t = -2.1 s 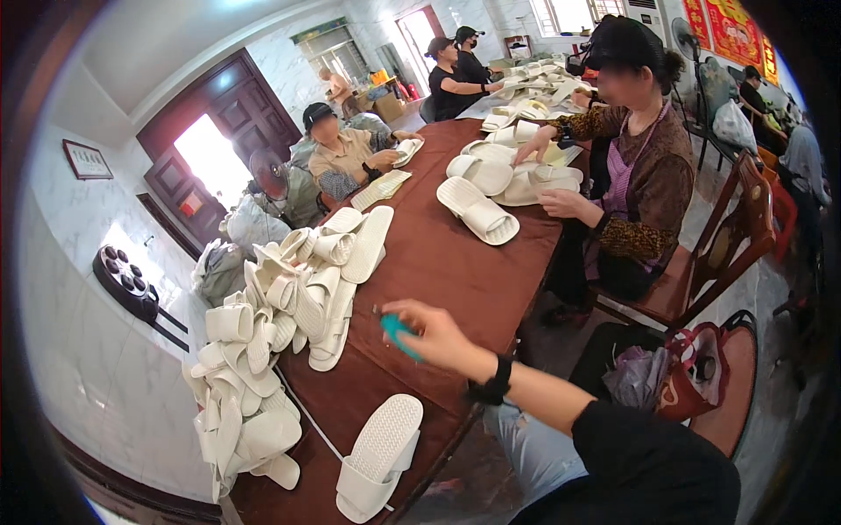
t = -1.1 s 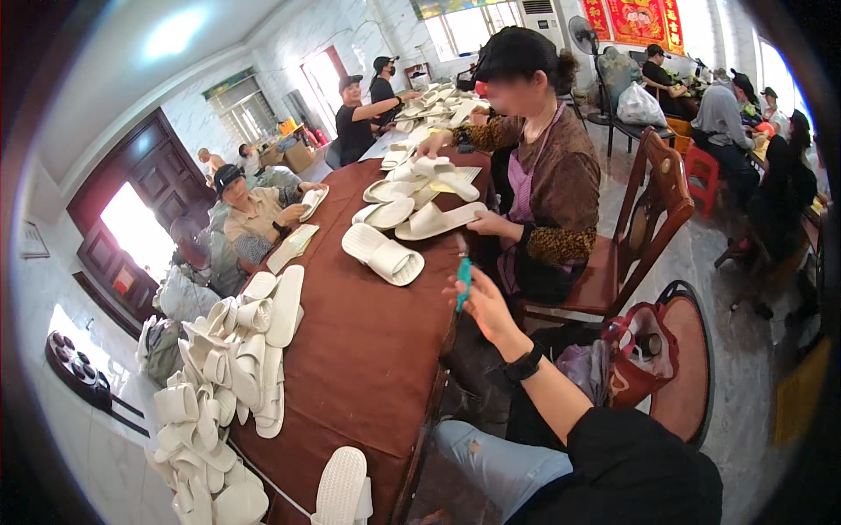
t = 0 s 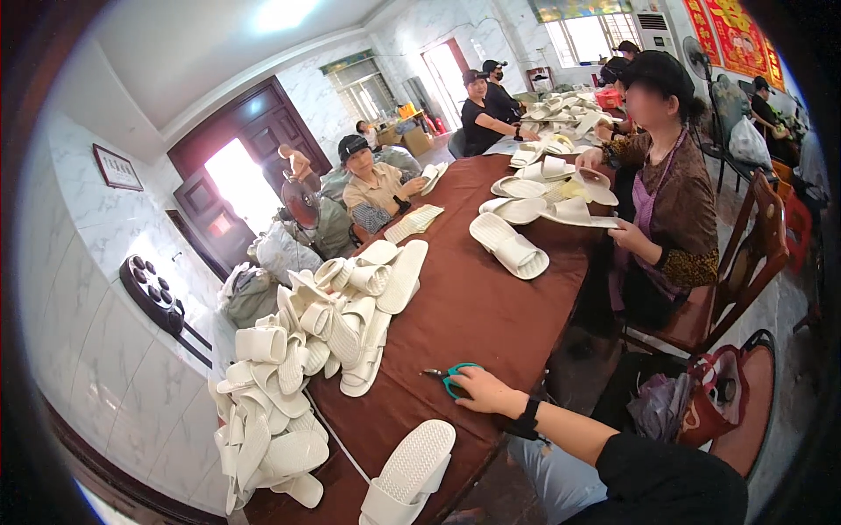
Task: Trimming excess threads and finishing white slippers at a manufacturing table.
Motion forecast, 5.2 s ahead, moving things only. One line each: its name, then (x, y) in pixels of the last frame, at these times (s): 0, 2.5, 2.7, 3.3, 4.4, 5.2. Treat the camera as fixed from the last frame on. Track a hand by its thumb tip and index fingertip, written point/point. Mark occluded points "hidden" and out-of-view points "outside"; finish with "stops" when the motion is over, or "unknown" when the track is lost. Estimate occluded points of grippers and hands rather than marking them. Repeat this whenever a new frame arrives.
nested pair of white slippers: (409, 478) (425, 485) (432, 493) (466, 452) hidden hidden
left hand: (379, 472)/(372, 475) (366, 524)/(372, 514) outside (397, 512)/(407, 490) (395, 515)/(379, 506) (408, 509)/(389, 500)
right hand: (460, 400)/(454, 375) (458, 449)/(451, 432) (471, 458)/(461, 437) (541, 429)/(523, 428) (417, 374)/(413, 359) (370, 349)/(390, 345)

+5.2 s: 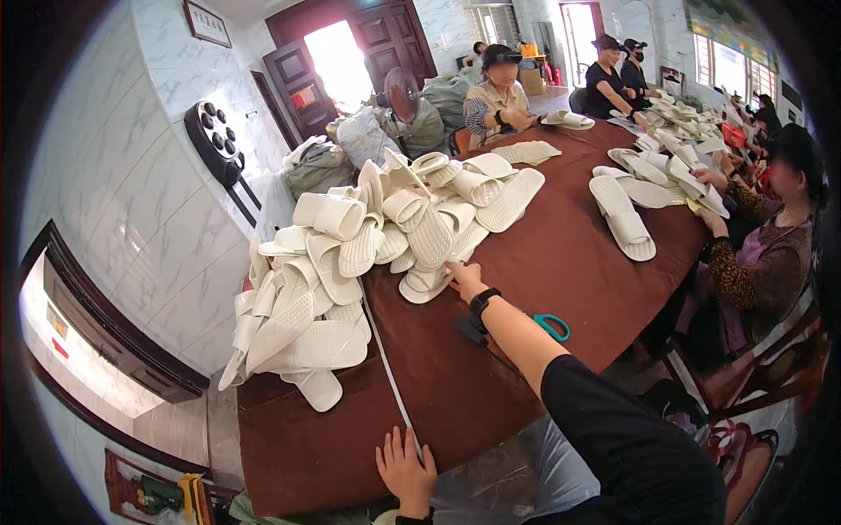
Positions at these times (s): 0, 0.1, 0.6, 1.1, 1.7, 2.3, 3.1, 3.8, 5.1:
teal-handled scissors: (548, 325) (548, 325) (548, 325) (548, 325) (548, 325) (537, 330) (592, 439) (564, 417) (530, 413)
nested pair of white slippers: (440, 266) (436, 268) (442, 261) (479, 331) (529, 440) (472, 433) (523, 411) (523, 411) (498, 395)
thin clear plastic tie: hidden hidden hidden hidden hidden (426, 369) (445, 376) (458, 457) (397, 454)
left hand: (424, 447)/(408, 432) (423, 448)/(406, 433) (425, 446)/(409, 432) (421, 445)/(402, 427) (478, 501)/(458, 467) (435, 475)/(451, 451) (481, 410)/(457, 395) (425, 425)/(439, 416) (358, 481)/(367, 474)
right hand: (446, 260)/(465, 264) (438, 256)/(450, 264) (452, 250)/(451, 267) (496, 321)/(499, 333) (539, 438)/(521, 445) (543, 345)/(545, 320) (600, 455)/(573, 420) (558, 423)/(548, 394) (524, 412)/(521, 377)

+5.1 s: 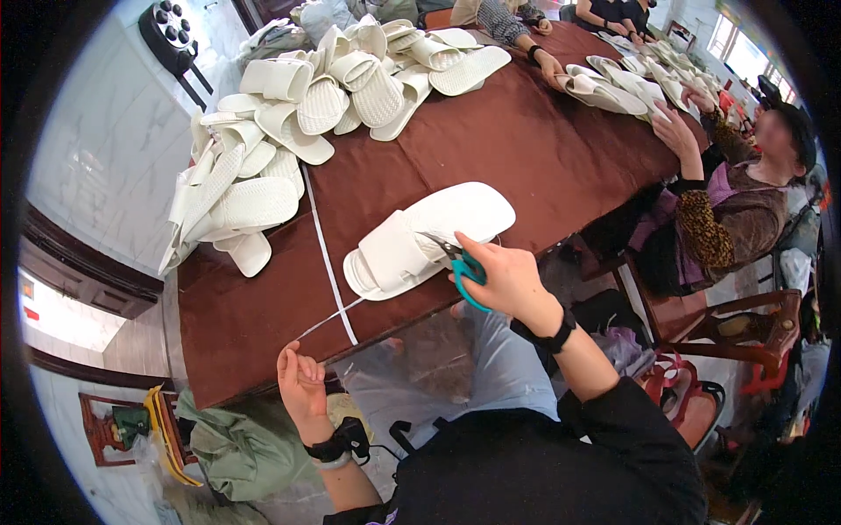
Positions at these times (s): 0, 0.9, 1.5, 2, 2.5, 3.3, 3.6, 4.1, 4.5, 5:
teal-handled scissors: (463, 265) (436, 246) (535, 182) (537, 182) (536, 181) (528, 208) stops
nested pair of white slippers: (427, 240) (447, 230) (432, 236) (432, 236) (432, 236) (424, 238) (425, 258) (507, 217) (641, 72) (636, 64)
thin clear plastic tie: (326, 320) hidden hidden (304, 456) (321, 423) hidden hidden hidden hidden hidden
left hand: (284, 351)/(293, 343) (176, 328)/(189, 321) (254, 463)/(258, 466) (302, 459)/(308, 458) (328, 436)/(319, 436) (320, 373)/(316, 359) (343, 307)/(324, 287) (336, 322)/(319, 296) (303, 364)/(290, 347) (242, 324)/(223, 303)
right hand: (461, 276)/(460, 234) (443, 257)/(441, 233) (529, 191)/(535, 170) (532, 184)/(535, 169) (537, 182)/(536, 165) (471, 222)/(481, 196) (443, 263)/(447, 229) (511, 248)/(497, 230) (650, 95)/(632, 85) (530, 211)/(518, 203)

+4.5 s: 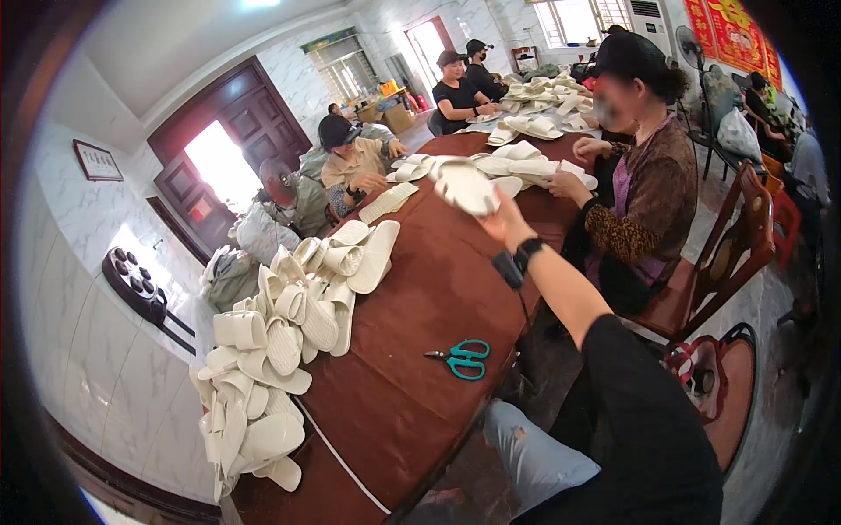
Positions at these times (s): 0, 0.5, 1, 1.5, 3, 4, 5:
nested pair of white slippers: (465, 186) (421, 235) stops
white slipper: hidden (225, 440) (232, 438) (232, 442) (302, 516) (358, 503) (358, 471)
white slipper: hidden hidden hidden (241, 479) (374, 506) (386, 422) (355, 450)
thin clear plastic tie: hidden hidden hidden hidden (360, 500) (353, 439) hidden
left hand: outside outside/(277, 518) (227, 457)/(243, 461) (218, 451)/(200, 442) (278, 517)/(262, 476) outside outside/(364, 510)
right hand: (495, 185)/(481, 187) (456, 364)/(447, 361) (514, 405)/(504, 403) (497, 422)/(487, 420) outside/(391, 505) (435, 439)/(385, 422) (425, 418)/(404, 374)

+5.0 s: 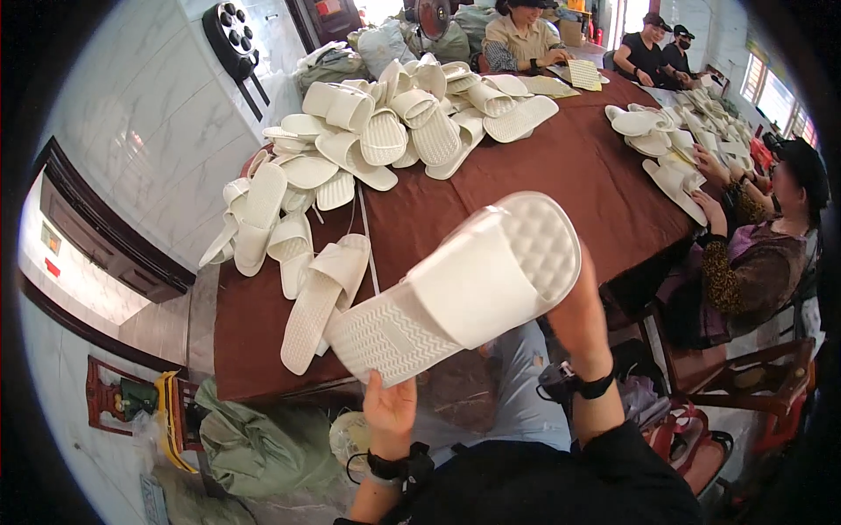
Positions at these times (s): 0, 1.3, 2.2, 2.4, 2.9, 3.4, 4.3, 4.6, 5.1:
teal-handled scissors: (555, 255) (555, 255) (524, 382) (489, 373) (487, 368) (479, 303) (625, 303) (528, 344) (475, 359)
white slipper: (506, 269) (470, 307) stops
thin clear plastic tie: hidden (505, 290) (433, 312) (435, 314) (397, 300) (437, 354) (490, 338) (393, 397) (269, 490)
left hand: (367, 373)/(373, 346) (386, 330)/(378, 294) (406, 314)/(406, 308) (407, 316)/(404, 312) (352, 305)/(352, 301) (370, 369)/(377, 345) (388, 334)/(395, 322) (257, 394)/(290, 385) (261, 491)/(274, 479)
right hand: (572, 283)/(551, 227) (545, 310)/(535, 252) (520, 401)/(494, 376) (498, 369)/(462, 383) (486, 364)/(465, 376) (475, 310)/(483, 283) (613, 319)/(610, 283) (503, 378)/(506, 336) (457, 381)/(453, 351)

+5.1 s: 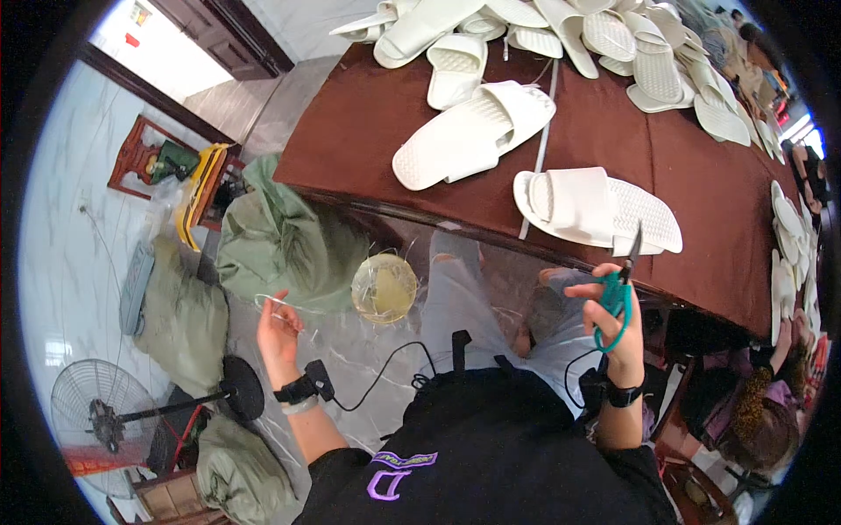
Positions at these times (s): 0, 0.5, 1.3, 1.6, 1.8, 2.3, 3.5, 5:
teal-handled scissors: (618, 295) (660, 333) (698, 271) (693, 235) (699, 241) (699, 241) (691, 231) (719, 243)
white slipper: (598, 210) (598, 210) (598, 210) (601, 212) (597, 210) (633, 261) (794, 229) (794, 229)
thin clear plastic tie: (276, 301) (358, 276) hidden hidden hidden hidden hidden hidden
nested pair of white slippers: (473, 134) (473, 134) (473, 134) (473, 134) (473, 134) (473, 134) (478, 131) (615, 240)
left hand: (266, 298)/(287, 289) (343, 269)/(355, 269) (405, 224)/(413, 221) (503, 193)/(503, 184) (509, 183)/(516, 177) (552, 213)/(558, 188) (416, 149)/(396, 133) (543, 260)/(553, 227)
right hand: (586, 303)/(598, 270) (639, 331)/(650, 307) (694, 273)/(715, 250) (695, 245)/(699, 231) (667, 233)/(664, 230) (658, 304)/(645, 287) (681, 245)/(695, 226) (705, 242)/(719, 207)

